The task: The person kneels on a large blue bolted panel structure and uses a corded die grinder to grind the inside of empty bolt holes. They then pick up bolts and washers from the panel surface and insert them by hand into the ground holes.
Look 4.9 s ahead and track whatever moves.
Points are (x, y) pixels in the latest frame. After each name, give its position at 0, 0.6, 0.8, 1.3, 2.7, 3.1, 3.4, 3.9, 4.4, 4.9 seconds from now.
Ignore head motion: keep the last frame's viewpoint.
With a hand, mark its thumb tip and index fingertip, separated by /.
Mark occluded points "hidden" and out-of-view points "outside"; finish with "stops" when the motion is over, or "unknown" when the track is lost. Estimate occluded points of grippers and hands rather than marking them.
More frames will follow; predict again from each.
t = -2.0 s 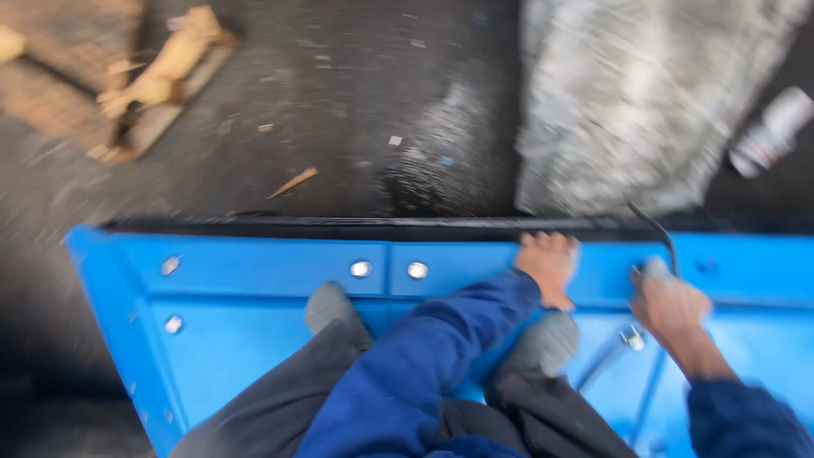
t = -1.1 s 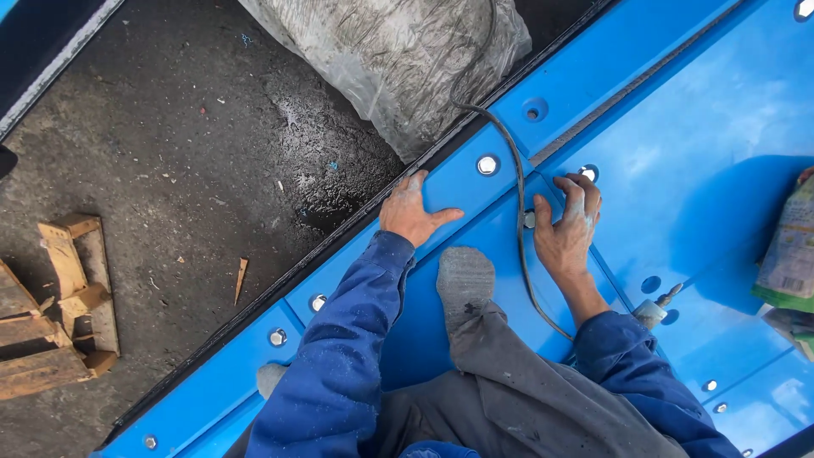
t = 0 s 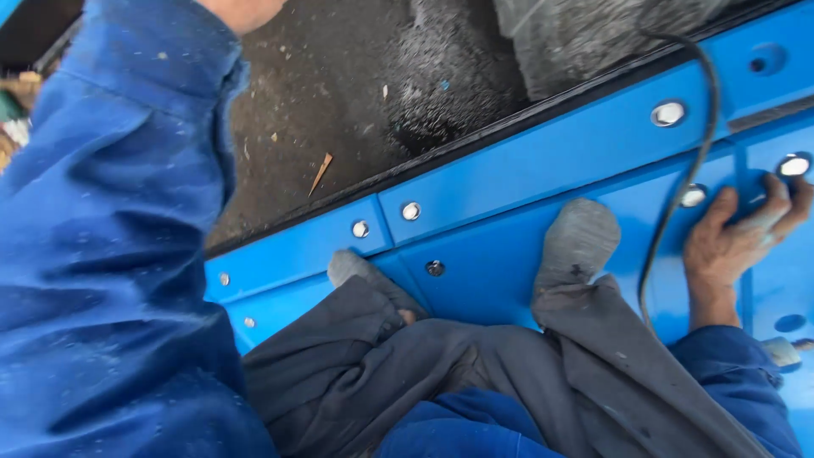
green and black corded die grinder: (778, 352) (778, 352) (778, 352) (778, 352) (778, 352) (778, 352) (778, 352) (778, 352) (778, 352) (684, 426)
left hand: (347, 54)/outside (410, 251)/(383, 183) (416, 249)/(390, 187) (406, 219)/(394, 185) (367, 228)/(362, 150) (367, 223)/(370, 138) (355, 134)/(346, 102) unknown
right hand: (724, 199)/(761, 183) (540, 190)/(565, 141) (509, 206)/(521, 154) (587, 177)/(609, 149) outside outside outside outside outside outside

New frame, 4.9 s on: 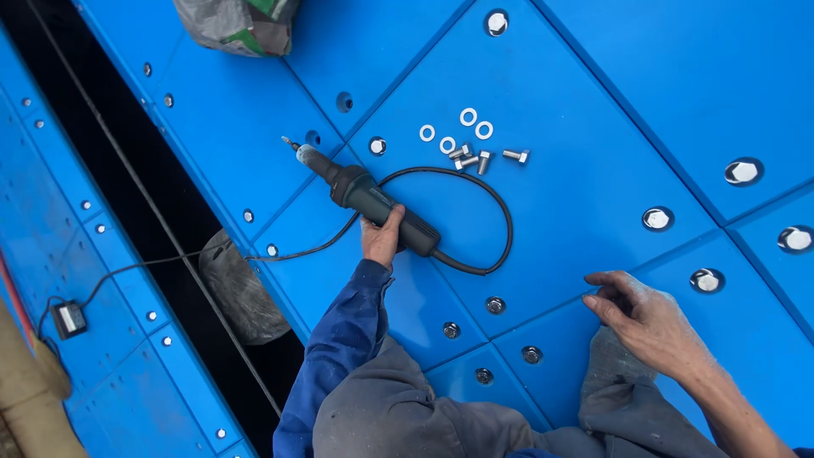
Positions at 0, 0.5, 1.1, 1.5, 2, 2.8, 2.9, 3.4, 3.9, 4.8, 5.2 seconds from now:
green and black corded die grinder: (364, 197) (353, 219) (772, 339) outside outside (808, 317) outside (762, 195) (691, 181) stops
left hand: (398, 210)/(376, 209) (376, 249)/(366, 242) (629, 387)/(670, 316) (658, 453)/(682, 408) outside/(699, 409) (719, 346)/(738, 296) (722, 345)/(749, 296) (665, 241)/(697, 189) (621, 225)/(638, 175) outside outside
right hand: (580, 301)/(588, 285) (591, 305)/(593, 293) outside outside outside outside outside outside outside outside outside

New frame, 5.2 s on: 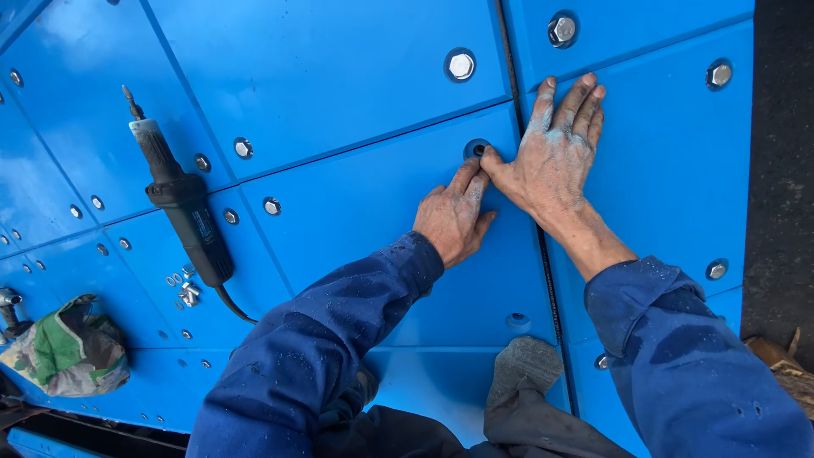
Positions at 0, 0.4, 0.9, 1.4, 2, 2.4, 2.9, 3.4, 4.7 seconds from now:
left hand: (487, 215)/(484, 170) (415, 236)/(403, 180) (405, 231)/(369, 143) (407, 230)/(368, 146) (324, 227)/(285, 174) (236, 262)/(192, 232) (261, 330)/(236, 299) (282, 324)/(263, 290) (160, 277)/(134, 270)
right hand: (488, 150)/(556, 82) (488, 152)/(553, 82) (498, 152)/(562, 79) (498, 149)/(561, 79) (502, 145)/(559, 73) (532, 173)/(569, 115) (549, 191)/(575, 162) (551, 198)/(586, 163) (623, 241)/(657, 237)

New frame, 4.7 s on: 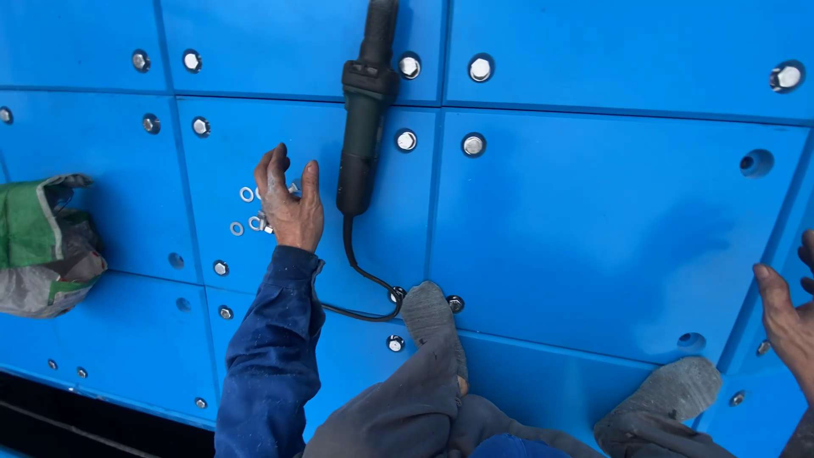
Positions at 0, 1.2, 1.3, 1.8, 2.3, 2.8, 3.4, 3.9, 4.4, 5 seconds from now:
silver hex bolt: (293, 201) (293, 201) (293, 201) (293, 201) (294, 181) (320, 185) (358, 192) (541, 236) (564, 267) (614, 343)
silver flat washer: hidden hidden hidden hidden hidden hidden (362, 187) (496, 244) (560, 255) (630, 345)
left hand: (315, 165)/(281, 144) (284, 185)/(267, 179) (277, 194)/(262, 187) (283, 200)/(272, 199) (301, 185)/(284, 169) (297, 179)/(289, 171) (367, 200)/(366, 179) (489, 245)/(496, 228) (544, 266)/(555, 251) (609, 343)/(617, 331)
right hand: (753, 286)/(776, 291) (689, 299)/(706, 271) (663, 278)/(679, 247) (597, 264)/(596, 228) (591, 264)/(591, 227) (553, 276)/(543, 239) (521, 262)/(514, 227) (546, 241)/(530, 230) (569, 279)/(579, 257) (615, 355)/(623, 341)

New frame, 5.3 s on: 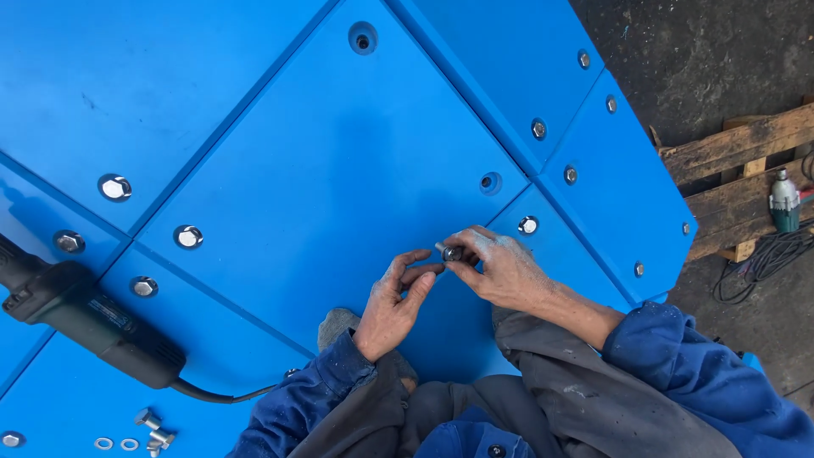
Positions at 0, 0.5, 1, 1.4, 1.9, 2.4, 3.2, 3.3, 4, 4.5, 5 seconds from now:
silver hex bolt: (449, 252) (493, 184) (484, 183) (484, 185) (482, 184) (485, 182) (482, 186) (482, 186) (487, 183) (503, 167) (493, 186)
silver flat washer: (453, 254) (498, 183) hidden hidden hidden hidden (479, 184) (479, 183) (496, 171) (509, 162) (489, 181)
left hand: (426, 275)/(425, 253) (303, 191)/(252, 166) (300, 179)/(237, 154) stops
right hand: (452, 266)/(448, 245) (499, 200)/(500, 181) (489, 193)/(484, 178) (492, 193)/(485, 181) (485, 196)/(487, 181) (482, 192)/(497, 184) (488, 200)/(483, 182) (489, 196)/(488, 181) (480, 189)/(501, 185) (513, 174)/(519, 167) (499, 204)/(504, 188)

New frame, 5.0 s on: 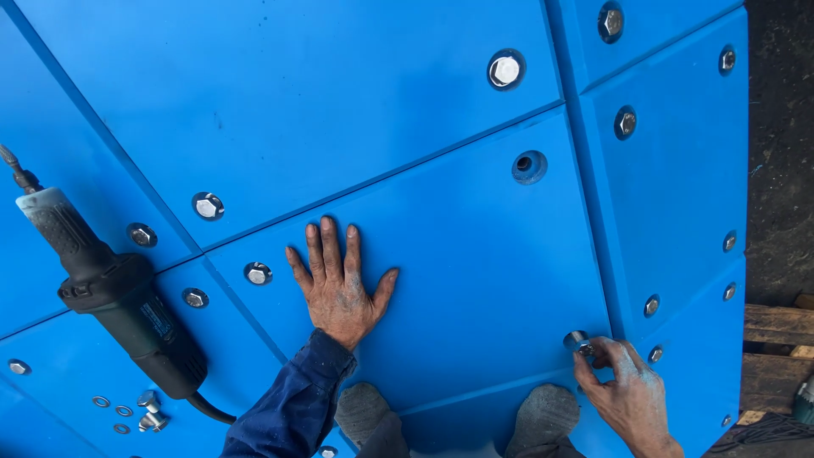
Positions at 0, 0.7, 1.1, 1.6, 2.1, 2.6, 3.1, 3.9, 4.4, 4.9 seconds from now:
green and black corded die grinder: (120, 299) (120, 299) (120, 299) (120, 299) (120, 299) (118, 297) (349, 426) outside outside outside
silver hex bolt: (581, 343) (585, 338) (606, 382) (592, 387) (493, 355) (349, 369) hidden hidden hidden hidden
silver flat washer: (585, 347) (587, 345) (588, 344) (571, 334) (459, 336) (437, 338) (437, 338) hidden hidden hidden
left hand: (395, 272)/(352, 232) (396, 270)/(355, 227) (533, 365)/(545, 339) (575, 360)/(560, 343) (465, 352)/(461, 337) (190, 329)/(123, 338) outside/(347, 442) outside outside outside
right hand: (578, 361)/(591, 347) (586, 353)/(599, 340) (605, 396)/(618, 396) (604, 399)/(609, 391) (496, 377)/(499, 363) (491, 363)/(495, 334) outside/(516, 436) outside outside outside

